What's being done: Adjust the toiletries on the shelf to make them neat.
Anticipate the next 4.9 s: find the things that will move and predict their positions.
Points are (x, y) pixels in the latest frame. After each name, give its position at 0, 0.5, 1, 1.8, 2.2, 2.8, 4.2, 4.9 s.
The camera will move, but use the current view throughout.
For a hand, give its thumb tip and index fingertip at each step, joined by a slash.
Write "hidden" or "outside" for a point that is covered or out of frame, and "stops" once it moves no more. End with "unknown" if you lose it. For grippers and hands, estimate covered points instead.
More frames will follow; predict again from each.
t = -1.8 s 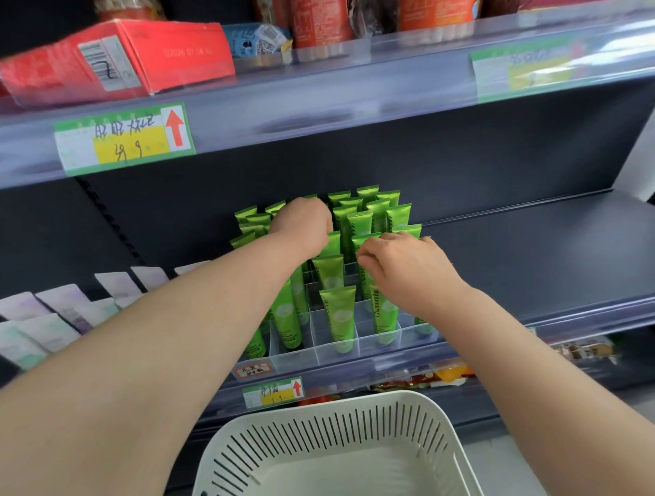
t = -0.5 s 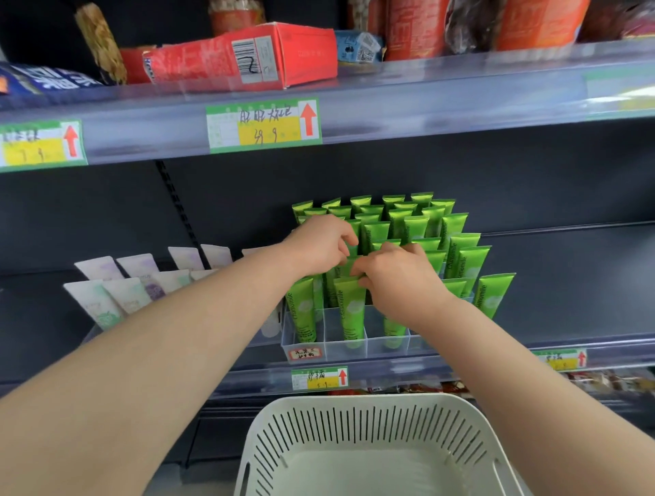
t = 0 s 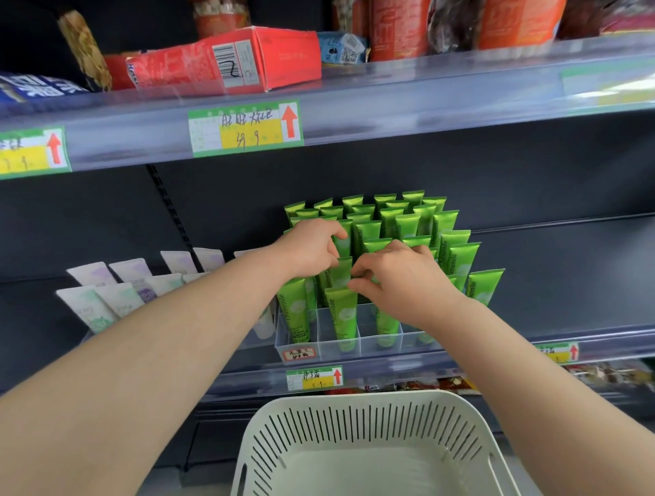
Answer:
left hand: (337, 263)/(346, 234) (313, 246)/(335, 224) (331, 243)/(354, 213) (280, 248)/(294, 236) (304, 255)/(310, 248) (302, 270)/(310, 245) (291, 240)/(310, 229) (305, 261)/(323, 245)
right hand: (347, 277)/(352, 271) (364, 261)/(361, 253) (365, 259)/(362, 253) (290, 284)/(287, 276) (311, 287)/(303, 289) (305, 291)/(318, 276) (310, 279)/(325, 274) (379, 316)/(388, 311)

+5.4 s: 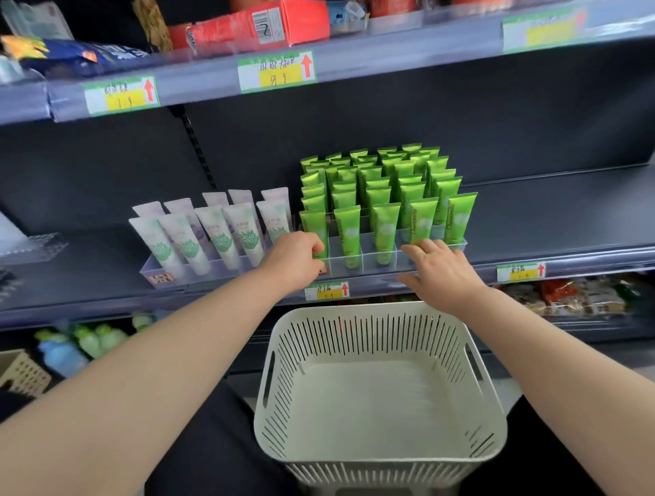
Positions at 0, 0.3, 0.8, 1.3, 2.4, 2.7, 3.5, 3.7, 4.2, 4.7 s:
clear divided tray of green tubes: (383, 242) (383, 245) (383, 246) (381, 245) (422, 241) (444, 237) (491, 235) (501, 234) (520, 232) (528, 230)
left hand: (320, 261)/(321, 246) (321, 279)/(315, 257) (324, 281)/(321, 258) (326, 278)/(321, 256) (382, 278)/(368, 253) (405, 275)/(391, 252) (454, 271)/(445, 247) (465, 272)/(457, 247) (486, 266)/(478, 246) (498, 265)/(486, 245)
right hand: (398, 270)/(403, 241) (395, 278)/(402, 244) (395, 273)/(401, 241) (395, 273)/(403, 243) (436, 266)/(450, 244) (457, 260)/(475, 243) (509, 252)/(531, 236) (521, 250)/(545, 236) (543, 245)/(570, 229) (552, 246)/(581, 224)

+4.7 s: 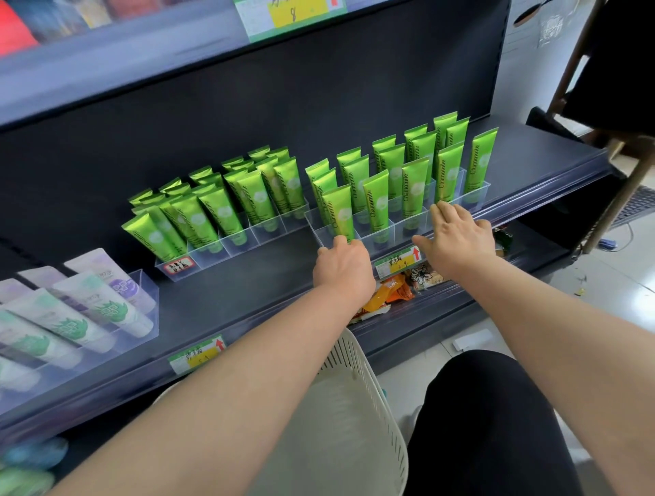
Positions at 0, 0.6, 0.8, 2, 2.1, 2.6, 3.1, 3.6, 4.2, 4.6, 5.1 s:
clear divided tray of green tubes: (401, 210) (410, 205) (417, 207) stops
clear divided tray of green tubes: (231, 229) (231, 229) (231, 229) (230, 230) (230, 232) (231, 242) (236, 256) (244, 271) (246, 278) stops
green tube: hidden (284, 192) (284, 192) (284, 192) (284, 192) (284, 192) (284, 192) (284, 192) (284, 192) (284, 192) (310, 231)
left hand: (366, 269)/(353, 249) (317, 274)/(317, 248) (269, 279)/(263, 258) (219, 265)/(202, 245) (218, 265)/(200, 249) (219, 280)/(196, 258) (234, 305)/(206, 268) (239, 325)/(208, 284) (240, 340)/(211, 295) (239, 271)/(223, 238) (270, 192)/(273, 189)
right hand: (414, 231)/(435, 200) (344, 251)/(362, 233) (301, 263)/(314, 236) (247, 244)/(263, 218) (245, 248)/(262, 220) (245, 260)/(261, 231) (250, 278)/(263, 243) (257, 299)/(269, 257) (260, 309)/(271, 263) (281, 260)/(281, 226) (323, 212)/(307, 201)

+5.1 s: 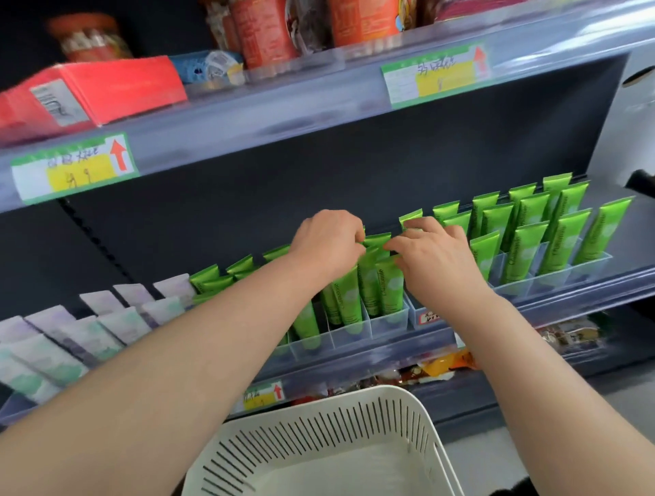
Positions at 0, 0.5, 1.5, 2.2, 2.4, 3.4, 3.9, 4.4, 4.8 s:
left hand: (359, 243)/(361, 239) (368, 239)/(367, 246) (361, 218)/(373, 215) (333, 245)/(332, 243) (327, 255)/(328, 256) (314, 236)/(318, 227) (327, 234)/(329, 234) (339, 240)/(340, 240) (315, 235)/(316, 228)
right hand: (410, 269)/(394, 255) (413, 264)/(395, 259) (403, 243)/(393, 244) (363, 266)/(358, 259) (362, 274)/(354, 270) (370, 252)/(359, 240) (374, 255)/(364, 241) (372, 257)/(361, 245) (358, 263)/(348, 249)

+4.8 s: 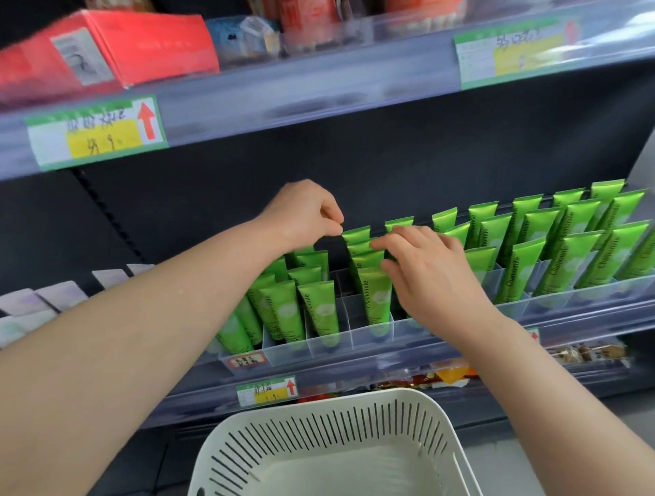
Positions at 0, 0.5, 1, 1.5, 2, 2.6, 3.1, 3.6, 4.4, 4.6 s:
left hand: (341, 227)/(343, 219) (297, 253)/(302, 246) (306, 271)/(309, 265) (314, 246)/(316, 249) (312, 243)/(321, 246) (295, 230)/(310, 233) (285, 237)/(290, 236) (257, 269)/(259, 267) (278, 260)/(276, 263) (265, 246)/(271, 241)
right hand: (388, 261)/(377, 245) (331, 280)/(322, 280) (328, 274)/(324, 268) (342, 265)/(338, 257) (350, 249)/(344, 241) (348, 242)/(342, 235) (319, 249)/(314, 239) (289, 279)/(280, 282) (306, 260)/(294, 254) (303, 257)/(294, 250)

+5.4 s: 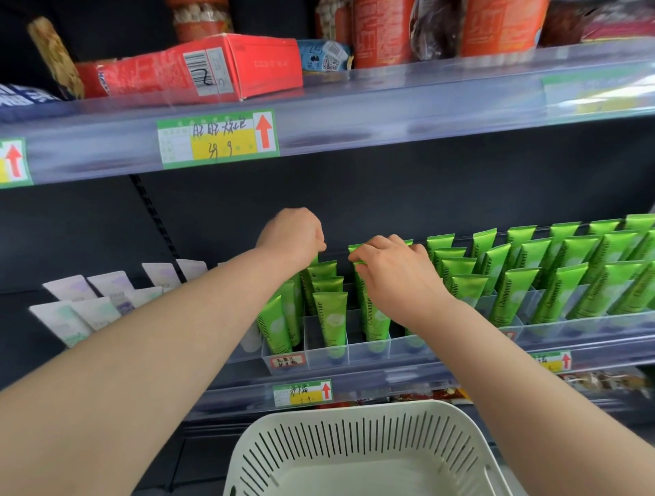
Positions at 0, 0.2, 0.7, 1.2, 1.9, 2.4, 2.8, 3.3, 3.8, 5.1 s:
green tube: (272, 325) (272, 325) (272, 325) (272, 325) (283, 323) (293, 323) stops
left hand: (317, 244)/(316, 249) (292, 250)/(303, 253) (314, 246)/(328, 248) (304, 243)/(310, 238) (243, 271)/(253, 270) (265, 281)/(279, 276) (273, 277)/(281, 281) (257, 258)/(271, 256) (278, 253)/(293, 254) (325, 300)/(329, 285)
right hand: (360, 259)/(350, 251) (359, 262)/(351, 254) (362, 259)/(354, 250) (342, 261)/(334, 251) (291, 297)/(273, 297) (293, 284)/(291, 284) (321, 280)/(305, 273) (324, 270)/(315, 266) (332, 264)/(327, 264) (353, 317)/(345, 308)

